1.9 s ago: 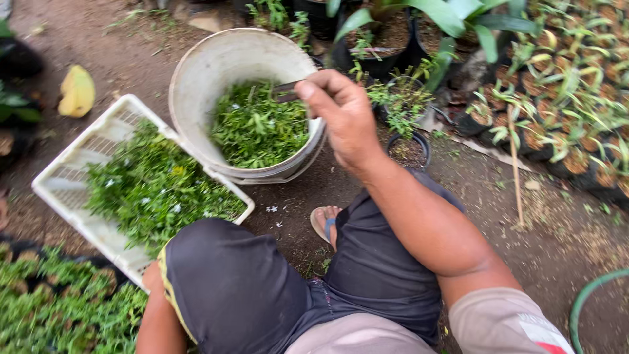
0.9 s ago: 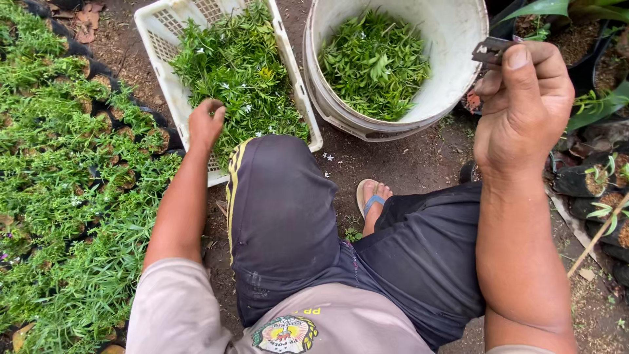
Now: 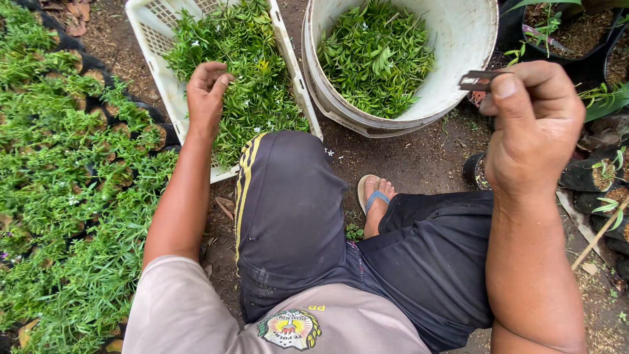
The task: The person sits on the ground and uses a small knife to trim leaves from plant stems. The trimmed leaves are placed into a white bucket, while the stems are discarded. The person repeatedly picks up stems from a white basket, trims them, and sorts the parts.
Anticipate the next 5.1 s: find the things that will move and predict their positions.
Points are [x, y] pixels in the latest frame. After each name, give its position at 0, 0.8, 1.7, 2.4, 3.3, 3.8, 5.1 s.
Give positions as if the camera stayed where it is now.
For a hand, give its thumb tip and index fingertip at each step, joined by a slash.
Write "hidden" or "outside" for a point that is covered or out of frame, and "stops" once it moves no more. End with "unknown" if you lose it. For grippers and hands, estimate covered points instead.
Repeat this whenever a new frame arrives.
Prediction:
razor blade: [479, 81] [421, 141] [503, 96] outside hidden hidden [414, 142]
green leafy sprig: hidden [396, 167] [404, 166] outside hidden hidden hidden
left hand: [229, 75]/[225, 67] [404, 133]/[412, 123] [415, 145]/[421, 134] [584, 170]/[626, 157] [215, 72]/[215, 66] [258, 96]/[249, 94] [355, 116]/[352, 100]
right hand: [502, 82]/[503, 91] [450, 139]/[437, 138] [527, 98]/[514, 101] outside [597, 111]/[572, 118] [559, 90]/[544, 95] [442, 143]/[435, 137]

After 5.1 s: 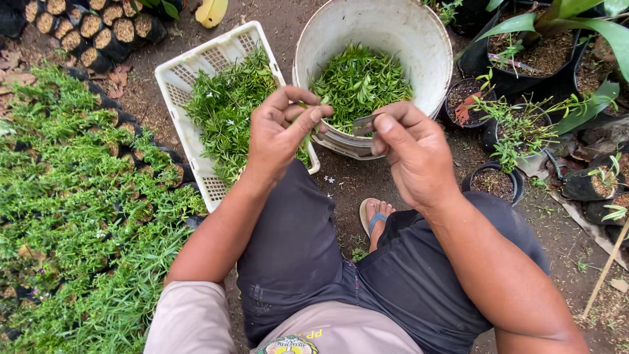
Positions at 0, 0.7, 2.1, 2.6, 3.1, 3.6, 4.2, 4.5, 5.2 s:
razor blade: [365, 125] [361, 134] [454, 71] [423, 78] [416, 87] [396, 107] [388, 114] [402, 100] [379, 121]
sprig with yellow leaves: hidden [329, 133] [335, 52] stops
green leafy sprig: hidden hidden hidden hidden [195, 112] [310, 104] [374, 156] [366, 144] [358, 150]
left hand: [317, 111]/[315, 100] [358, 132]/[357, 122] [261, 147]/[255, 130] [259, 165]/[255, 160] [190, 110]/[190, 107] [303, 95]/[306, 93] [382, 125]/[384, 114] [372, 118]/[376, 107] [366, 123]/[375, 109]
right hand: [386, 122]/[381, 118] [383, 125]/[376, 127] [477, 77]/[472, 74] [442, 81]/[440, 84] [436, 86]/[437, 86] [419, 97]/[411, 94] [412, 106]/[400, 105] [424, 99]/[412, 94] [401, 110]/[393, 115]

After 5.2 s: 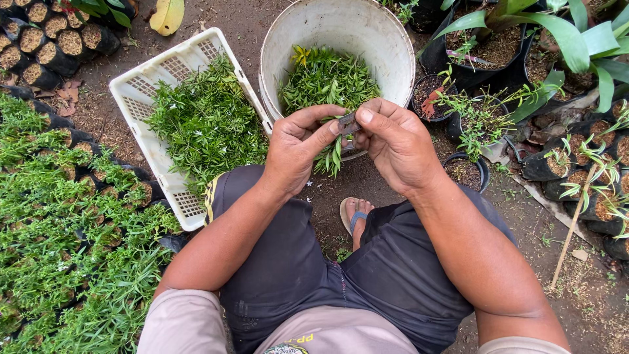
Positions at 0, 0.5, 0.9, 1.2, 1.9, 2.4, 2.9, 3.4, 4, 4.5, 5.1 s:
razor blade: [349, 123] [428, 60] [437, 59] [435, 60] [378, 76] [367, 86] [343, 120] [289, 161] [305, 158] [320, 155] [317, 145]
green leafy sprig: hidden hidden hidden hidden hidden [153, 131] [248, 96] [249, 113] [280, 163] [287, 160] [302, 165]
left hand: [336, 126]/[344, 111] [334, 127]/[341, 113] [309, 57]/[298, 32] [199, 89]/[200, 89] [231, 177]/[225, 172] [146, 135]/[150, 131] [226, 89]/[235, 92] [235, 121]/[245, 109] [259, 163]/[253, 138] [296, 143]/[299, 133] [310, 144]/[313, 132]
right hand: [368, 111]/[362, 116] [442, 64]/[431, 69] [463, 61]/[452, 62] [458, 65]/[445, 65] [401, 75]/[390, 78] [387, 84]/[382, 84] [359, 113]/[353, 110] [300, 153]/[300, 150] [296, 178]/[301, 169] [330, 143]/[326, 144] [334, 131]/[325, 136]

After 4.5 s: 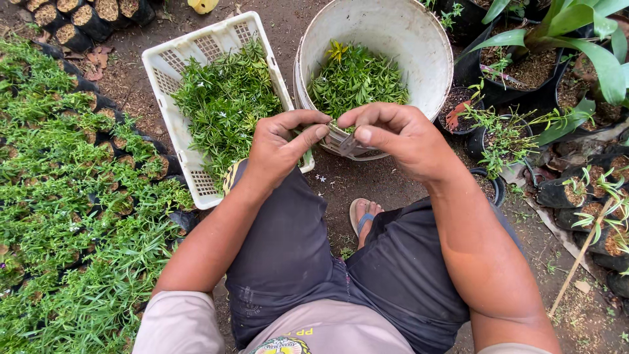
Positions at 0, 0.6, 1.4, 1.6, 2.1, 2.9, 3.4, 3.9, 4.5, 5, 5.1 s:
razor blade: [348, 145] [346, 134] [456, 68] [467, 61] [455, 67] [419, 75] [416, 78] [413, 83] [369, 129] [380, 117] [377, 119]
green leafy sprig: [313, 146] [327, 153] [338, 141] hidden hidden hidden hidden hidden hidden hidden hidden
green leafy sprig: hidden hidden hidden hidden hidden hidden hidden [168, 70] [313, 82] [322, 95] [319, 96]
left hand: [324, 130]/[328, 121] [339, 132]/[344, 121] [345, 122]/[347, 112] [364, 79]/[368, 61] [236, 103]/[230, 95] [226, 151]/[226, 143] [224, 162]/[216, 155] [162, 85]/[155, 69] [289, 87]/[290, 68] [310, 113]/[312, 82] [297, 101]/[306, 80]
right hand: [360, 134]/[355, 135] [365, 123]/[356, 127] [473, 69]/[459, 69] [489, 71]/[479, 69] [479, 73]/[467, 74] [442, 75]/[430, 78] [439, 78]/[427, 80] [436, 81]/[429, 81] [389, 118]/[380, 119] [399, 108]/[388, 111] [397, 109]/[385, 113]

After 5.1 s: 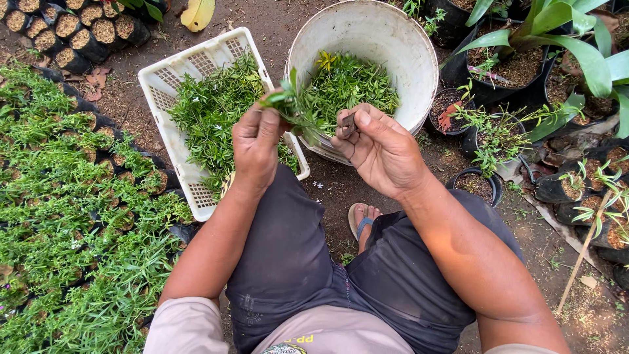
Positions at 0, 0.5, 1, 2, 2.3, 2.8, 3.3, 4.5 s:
razor blade: [348, 124] [337, 134] [356, 114] [333, 126] [378, 100] [333, 124] hidden [411, 91]
green leafy sprig: [294, 106] [304, 137] [313, 168] [312, 169] [310, 168] [333, 166] [295, 154] [330, 131]
left hand: [273, 112]/[280, 92] [308, 143]/[316, 121] [317, 136]/[323, 123] [317, 132]/[326, 125] [313, 130]/[323, 125] [313, 128]/[330, 123] [283, 129]/[298, 123] [335, 105]/[338, 102]
right hand: [366, 113]/[355, 117] [355, 121]/[343, 125] [371, 111]/[361, 111] [355, 115]/[349, 119] [389, 92]/[377, 96] [360, 112]/[352, 108] outside [435, 89]/[424, 90]

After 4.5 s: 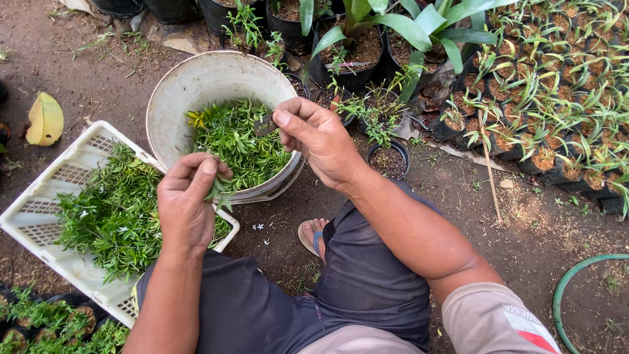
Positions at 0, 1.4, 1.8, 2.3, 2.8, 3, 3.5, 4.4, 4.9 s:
razor blade: [265, 125] [247, 170] [277, 114] [242, 171] [251, 130] [244, 130] [234, 145] [242, 184] [228, 209]
green leafy sprig: [219, 189] [223, 187] [223, 187] [254, 191] hidden hidden hidden hidden hidden
green leafy sprig: hidden hidden hidden hidden hidden hidden hidden [104, 194] [189, 200]
left hand: [210, 165]/[213, 160] [243, 168]/[243, 161] [247, 171]/[247, 164] [242, 170]/[226, 157] [71, 204]/[73, 205] [108, 232]/[104, 234] [155, 268]/[148, 266] [88, 212]/[73, 204] [167, 198]/[171, 175]
right hand: [283, 115]/[277, 118] [258, 150]/[259, 157] [285, 112]/[280, 119] [254, 155]/[253, 159] [266, 122]/[259, 129] [261, 122]/[255, 126] [247, 137]/[240, 133] [250, 171]/[246, 171] [234, 193]/[230, 194]

